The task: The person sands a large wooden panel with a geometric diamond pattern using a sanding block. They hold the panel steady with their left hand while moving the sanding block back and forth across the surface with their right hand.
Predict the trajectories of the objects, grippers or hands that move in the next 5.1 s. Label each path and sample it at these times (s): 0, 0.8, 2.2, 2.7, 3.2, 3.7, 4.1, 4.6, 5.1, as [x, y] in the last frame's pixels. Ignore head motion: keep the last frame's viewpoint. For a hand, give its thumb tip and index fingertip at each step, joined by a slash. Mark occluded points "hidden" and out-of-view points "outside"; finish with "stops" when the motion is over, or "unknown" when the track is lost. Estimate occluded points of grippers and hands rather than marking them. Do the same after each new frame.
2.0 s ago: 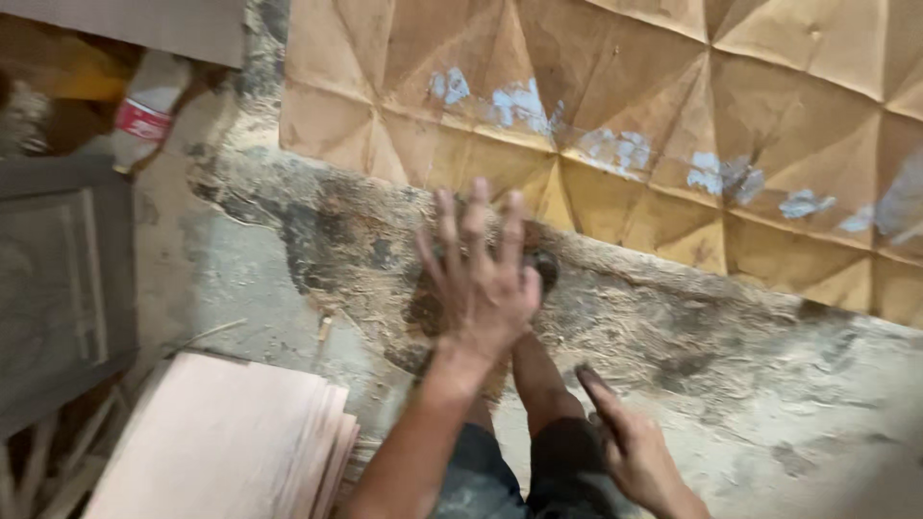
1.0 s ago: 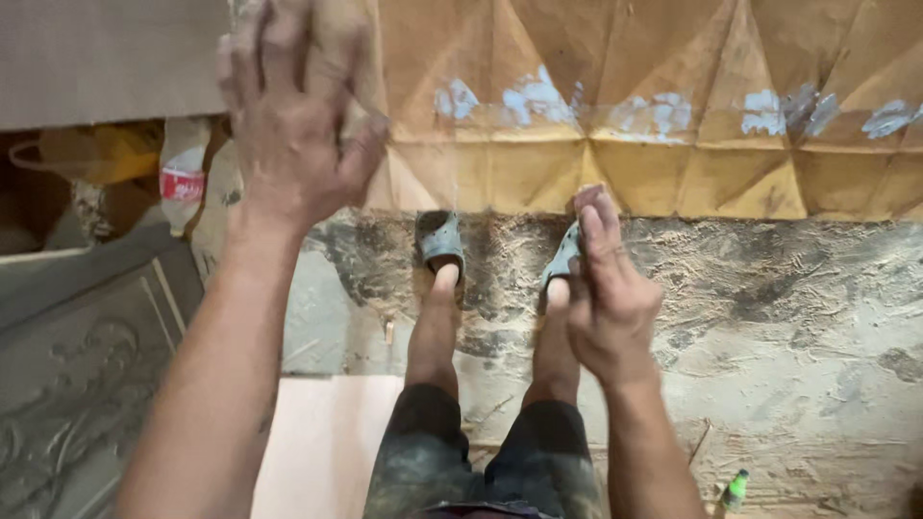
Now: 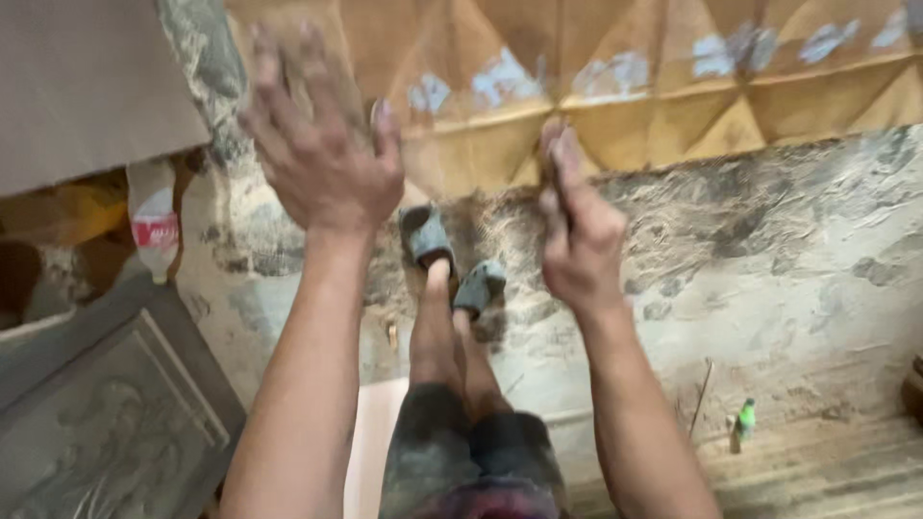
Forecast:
folded reddish-brown sandpaper block: [557, 161] [558, 173] [645, 217] [600, 166] [604, 185] [576, 142] [576, 153] [579, 147] [594, 172]
left hand: [376, 133]/[302, 51] [368, 122]/[299, 44] [363, 142]/[307, 53] [372, 120]/[318, 87] unknown
right hand: [553, 210]/[556, 160] [549, 203]/[556, 156] [634, 224]/[659, 212] [607, 170]/[620, 169] [589, 165]/[616, 192] [582, 149]/[586, 157] [578, 150]/[595, 171] [572, 141]/[597, 162] [581, 155]/[606, 180]

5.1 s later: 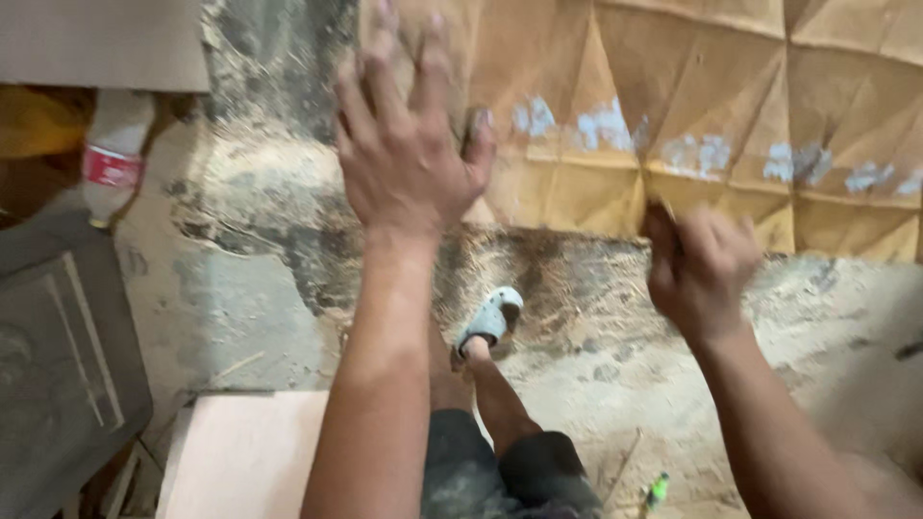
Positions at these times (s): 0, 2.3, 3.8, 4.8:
folded reddish-brown sandpaper block: [660, 228] [668, 374] [699, 218] [703, 220]
left hand: [468, 104]/[426, 21] [715, 295]/[675, 250] outside outside
right hand: [654, 209]/[668, 238] [671, 369]/[662, 362] [711, 211]/[733, 221] [674, 244]/[709, 195]

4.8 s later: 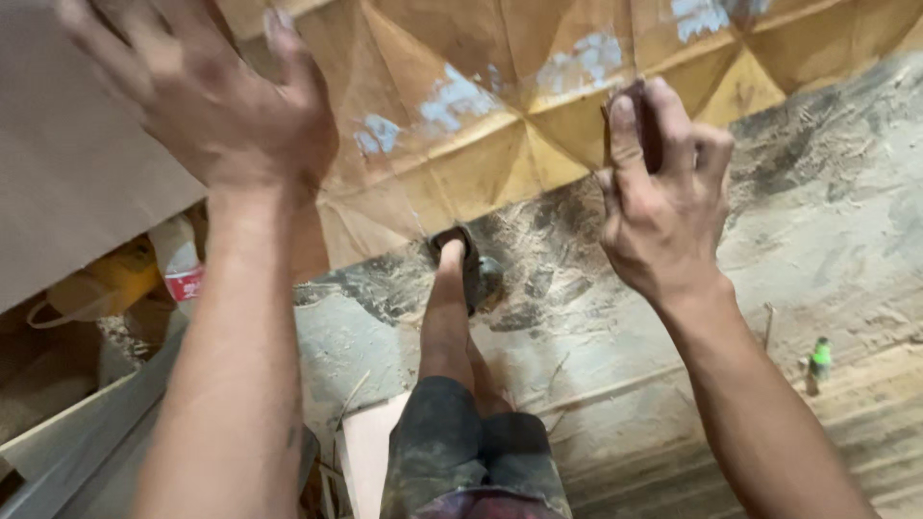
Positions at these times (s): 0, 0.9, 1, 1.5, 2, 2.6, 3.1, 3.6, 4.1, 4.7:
folded reddish-brown sandpaper block: [637, 123] [618, 124] [617, 162] [618, 120] [632, 164] [637, 164] [633, 102] [621, 151] [622, 148] [625, 125]
left hand: [259, 47]/outside [271, 45]/outside [251, 42]/outside [254, 30]/outside [260, 5]/outside [259, 6]/outside [252, 11]/outside [263, 5]/outside outside [256, 0]/outside
right hand: [622, 160]/[625, 95] [612, 182]/[611, 129] [617, 187]/[612, 133] [616, 164]/[613, 114] [624, 191]/[628, 137] [627, 186]/[630, 142] [628, 170]/[633, 110] [617, 178]/[614, 130] [614, 176]/[630, 112] [619, 164]/[625, 112]

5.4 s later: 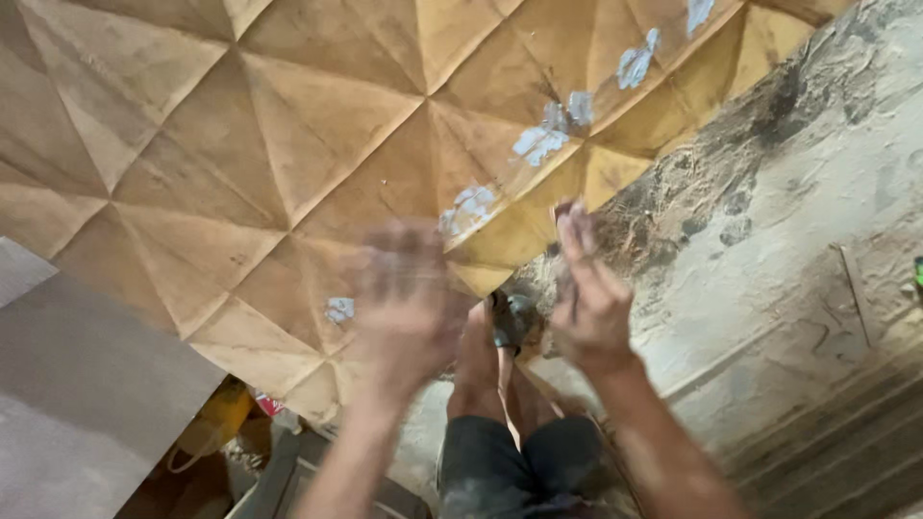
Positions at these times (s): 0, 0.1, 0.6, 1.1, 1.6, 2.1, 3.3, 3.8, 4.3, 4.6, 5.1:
folded reddish-brown sandpaper block: [568, 231] [564, 227] [570, 193] [573, 196] [549, 247] [568, 185] [571, 230] [565, 205] [566, 235] [559, 246] [553, 230]
left hand: [466, 302]/[427, 236] [512, 289]/[518, 230] [511, 264]/[528, 210] [506, 256]/[526, 207] [502, 256]/[530, 204] [499, 257]/[529, 202] [512, 261]/[535, 204] [508, 254]/[531, 200] [500, 259]/[527, 205] [498, 265]/[525, 210] [496, 255]/[517, 196]
right hand: [565, 253]/[561, 207] [568, 251]/[564, 203] [551, 240]/[572, 184] [556, 224]/[565, 181] [537, 275]/[551, 228] [554, 219]/[558, 187] [567, 232]/[593, 175] [558, 234]/[560, 195] [557, 251]/[562, 215] [552, 261]/[561, 222] [561, 266]/[545, 225]

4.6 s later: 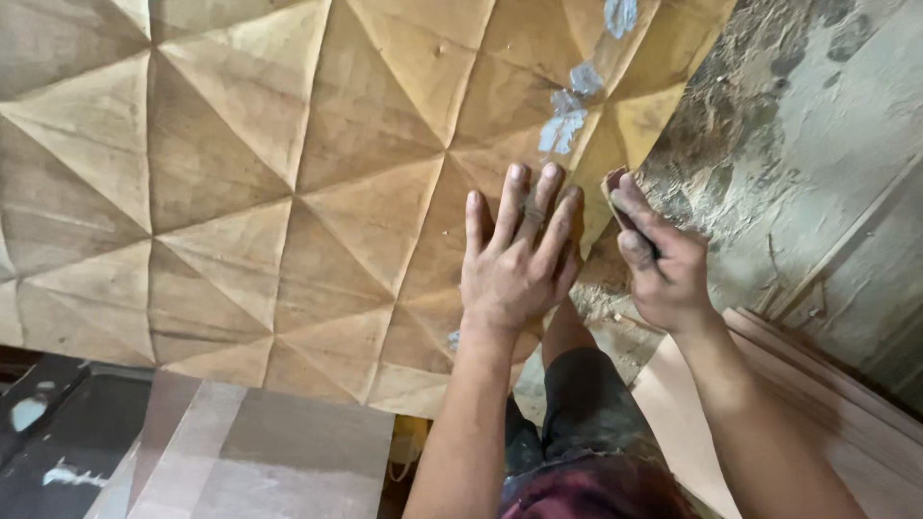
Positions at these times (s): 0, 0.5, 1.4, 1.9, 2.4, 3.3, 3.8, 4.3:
folded reddish-brown sandpaper block: [623, 202] [611, 181] [613, 204] [617, 198] [630, 202] [617, 174] [618, 187] [614, 167]
left hand: [572, 243]/[575, 185] [566, 235]/[561, 176] [554, 229]/[546, 175] [551, 232]/[544, 173] [559, 233]/[545, 172] [560, 229]/[543, 168] [561, 224]/[546, 163] [558, 243]/[542, 181]
right hand: [623, 219]/[616, 178] [635, 212]/[601, 182] [634, 218]/[593, 203] [636, 209]/[595, 189] [640, 229]/[621, 190] [623, 195]/[614, 139] [624, 204]/[606, 165] [623, 191]/[596, 158]

